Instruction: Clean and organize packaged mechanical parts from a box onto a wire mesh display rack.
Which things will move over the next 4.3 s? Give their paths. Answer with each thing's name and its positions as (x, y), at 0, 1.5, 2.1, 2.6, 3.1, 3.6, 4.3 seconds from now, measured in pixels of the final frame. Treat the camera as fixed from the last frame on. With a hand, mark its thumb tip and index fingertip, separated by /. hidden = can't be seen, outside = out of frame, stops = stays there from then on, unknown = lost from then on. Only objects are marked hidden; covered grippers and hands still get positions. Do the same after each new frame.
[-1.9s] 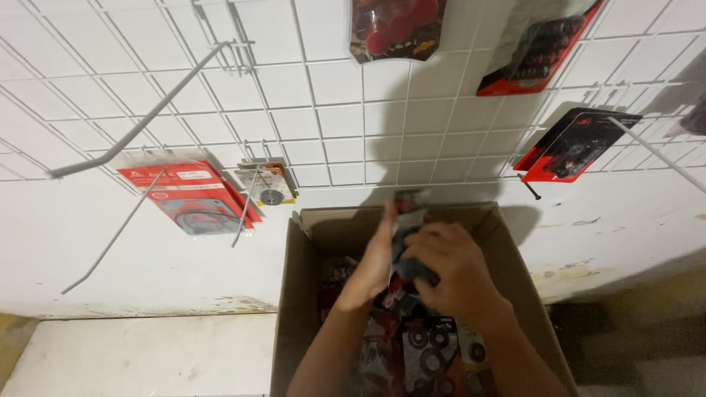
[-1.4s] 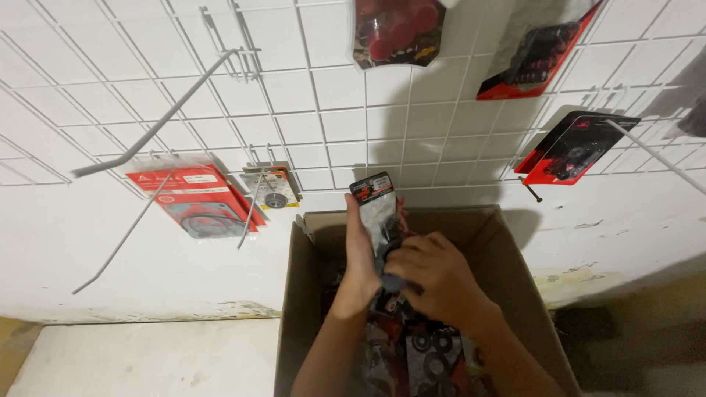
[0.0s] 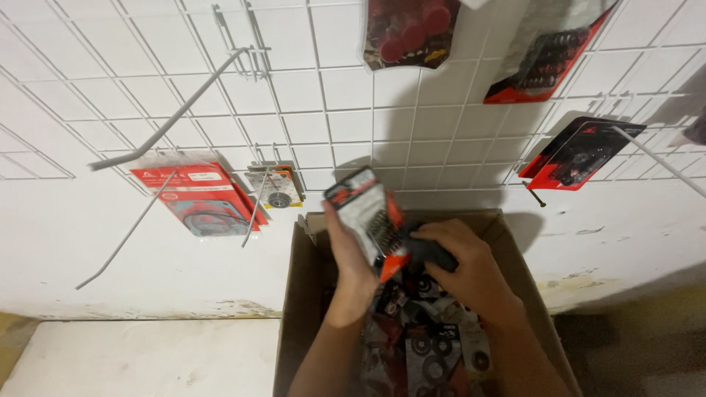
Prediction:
red and black blister pack of springs with white back: (371, 224) (416, 246) (414, 250) (421, 253) (412, 248) (417, 250) (411, 250)
dark gray cleaning cloth: (427, 251) (420, 250) (439, 240) (429, 249) (447, 235) (428, 249) (426, 246)
left hand: (319, 196)/(362, 185) (393, 202)/(427, 211) (388, 213)/(399, 207) (402, 216)/(440, 218) (384, 209)/(399, 203) (403, 215)/(440, 219) (390, 218)/(395, 210)
right hand: (427, 255)/(416, 232) (444, 269)/(404, 249) (461, 262)/(432, 235) (452, 273)/(419, 249) (467, 263)/(439, 230) (447, 279)/(420, 254) (446, 264)/(419, 240)

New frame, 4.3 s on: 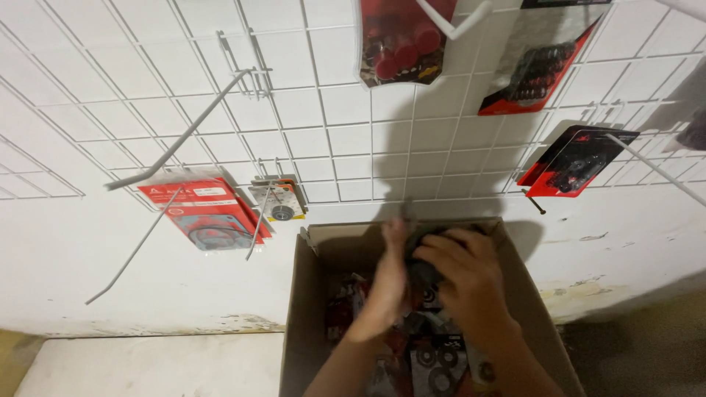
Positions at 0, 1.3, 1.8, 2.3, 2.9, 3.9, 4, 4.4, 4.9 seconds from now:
red and black blister pack of springs with white back: (411, 260) (416, 259) (423, 267) (420, 269) (426, 261) (423, 267) (423, 268) (425, 252) (413, 249)
dark gray cleaning cloth: (426, 256) (456, 270) (447, 263) (428, 255) (433, 252) (439, 252) (441, 255) (460, 250) (444, 252)
left hand: (390, 229)/(395, 221) (370, 222)/(394, 210) (388, 239)/(400, 229) (393, 232)/(428, 245) (401, 214)/(403, 221) (406, 219)/(402, 226) (404, 217)/(404, 224) (450, 243)/(430, 214) (416, 226)/(406, 217)
right hand: (446, 273)/(419, 250) (467, 285)/(444, 256) (461, 283)/(435, 250) (443, 284)/(413, 258) (450, 263)/(419, 239) (455, 266)/(427, 246) (451, 267)/(428, 235) (459, 251)/(458, 229) (473, 222)/(458, 214)

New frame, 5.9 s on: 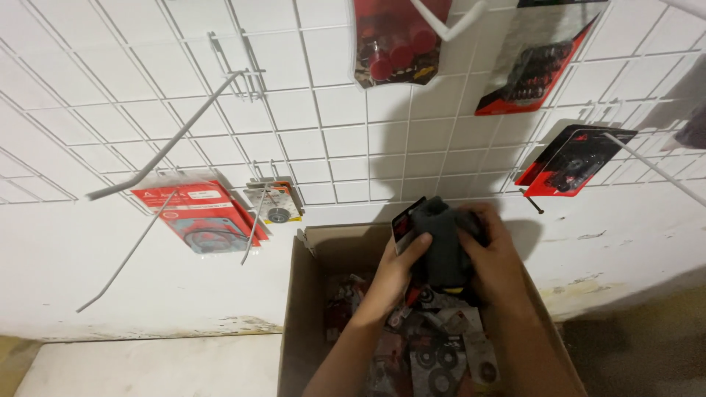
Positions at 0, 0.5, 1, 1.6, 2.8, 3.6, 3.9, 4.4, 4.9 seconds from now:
red and black blister pack of springs with white back: (414, 248) (410, 245) (409, 256) (411, 256) (412, 268) (408, 259) (403, 259) (391, 246) (378, 237)
dark gray cleaning cloth: (446, 245) (428, 241) (436, 222) (418, 240) (417, 240) (431, 234) (413, 251) (397, 278) (401, 293)
left hand: (436, 234)/(419, 211) (426, 208)/(401, 207) (389, 207)/(391, 208) (381, 217)/(385, 210) (393, 213)/(410, 209) (388, 206)/(388, 212) (386, 202)/(393, 209) (365, 212)/(398, 206) (332, 216)/(377, 201)
right hand: (451, 230)/(453, 210) (420, 236)/(429, 196) (459, 230)/(429, 213) (444, 247)/(413, 217) (445, 249)/(410, 233) (454, 249)/(419, 231) (440, 253)/(403, 246) (430, 306)/(392, 290) (433, 312)/(401, 307)

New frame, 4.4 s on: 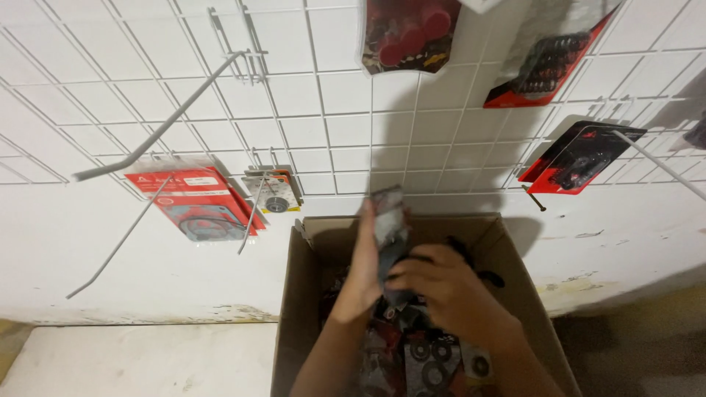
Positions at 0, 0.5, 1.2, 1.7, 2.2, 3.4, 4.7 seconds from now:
red and black blister pack of springs with white back: (393, 240) (380, 231) (379, 227) (416, 246) (423, 250) (405, 240) (396, 218)
dark gray cleaning cloth: (398, 272) (401, 288) (414, 279) (449, 235) (436, 238) (444, 255) (396, 270)
left hand: (368, 206)/(400, 200) (334, 209)/(379, 194) (333, 208)/(386, 193) (378, 194)/(394, 204) (387, 204)/(393, 207) (356, 217)/(388, 210) (394, 246)/(368, 218)
right hand: (431, 301)/(393, 285) (434, 308)/(402, 302) (442, 278)/(406, 289) (470, 239)/(433, 228) (465, 250)/(431, 214) (414, 275)/(419, 231) (387, 295)/(387, 261)

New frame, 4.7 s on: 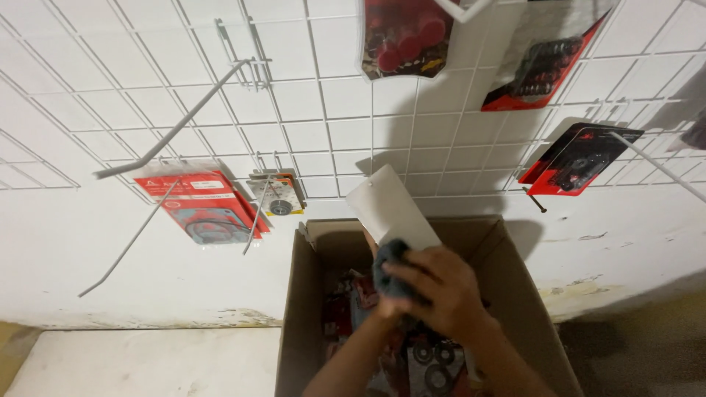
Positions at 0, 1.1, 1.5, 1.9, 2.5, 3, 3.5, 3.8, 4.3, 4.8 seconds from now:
red and black blister pack of springs with white back: (398, 224) (416, 237) (410, 242) (441, 273) (427, 267) (408, 243) (405, 242) (420, 247) (425, 261) (428, 263)
dark gray cleaning cloth: (398, 276) (408, 269) (412, 275) (472, 230) (465, 237) (404, 298) (403, 297) (410, 288) (398, 304) (420, 270)
left hand: (396, 252)/(371, 225) (407, 256)/(420, 235) (377, 240)/(393, 230) (419, 256)/(432, 236) (431, 276)/(446, 250) (422, 265)/(431, 233) (410, 263)/(412, 225) (413, 264)/(410, 225) (426, 265)/(439, 232) (440, 282)/(447, 240)
right hand: (389, 301)/(389, 267) (397, 287)/(406, 256) (397, 289)/(402, 263) (452, 233)/(469, 219) (448, 248)/(462, 226) (398, 317)/(392, 292) (397, 320)/(391, 291) (399, 308)/(400, 279) (395, 325)/(387, 298) (408, 284)/(407, 256)

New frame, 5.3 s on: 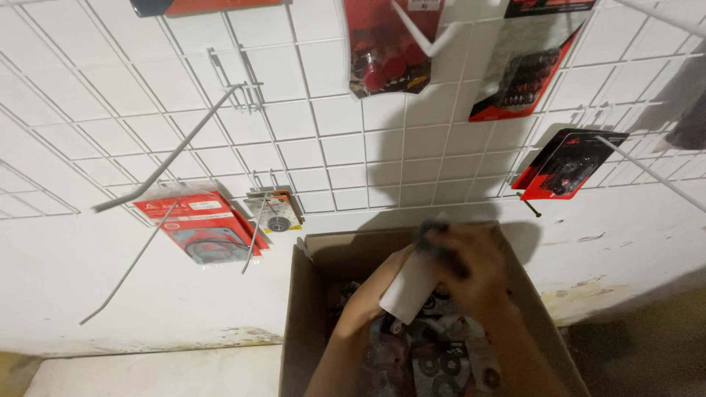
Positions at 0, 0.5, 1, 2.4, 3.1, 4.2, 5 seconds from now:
red and black blister pack of springs with white back: (420, 270) (420, 276) (418, 273) (396, 247) (374, 238) (391, 234) (403, 254)
dark gray cleaning cloth: (440, 247) (435, 249) (436, 244) (417, 266) (421, 254) (401, 275) (406, 275)
left hand: (421, 259)/(438, 250) (417, 279)/(431, 253) (420, 283)/(434, 245) (387, 243)/(395, 231) (397, 249)/(396, 234) (392, 263)/(379, 245) (413, 260)/(409, 234)
right hand: (431, 262)/(434, 237) (431, 270)/(430, 238) (423, 263)/(429, 233) (414, 287)/(406, 259) (410, 273)/(415, 243) (391, 295)/(394, 265) (400, 297)/(398, 266)

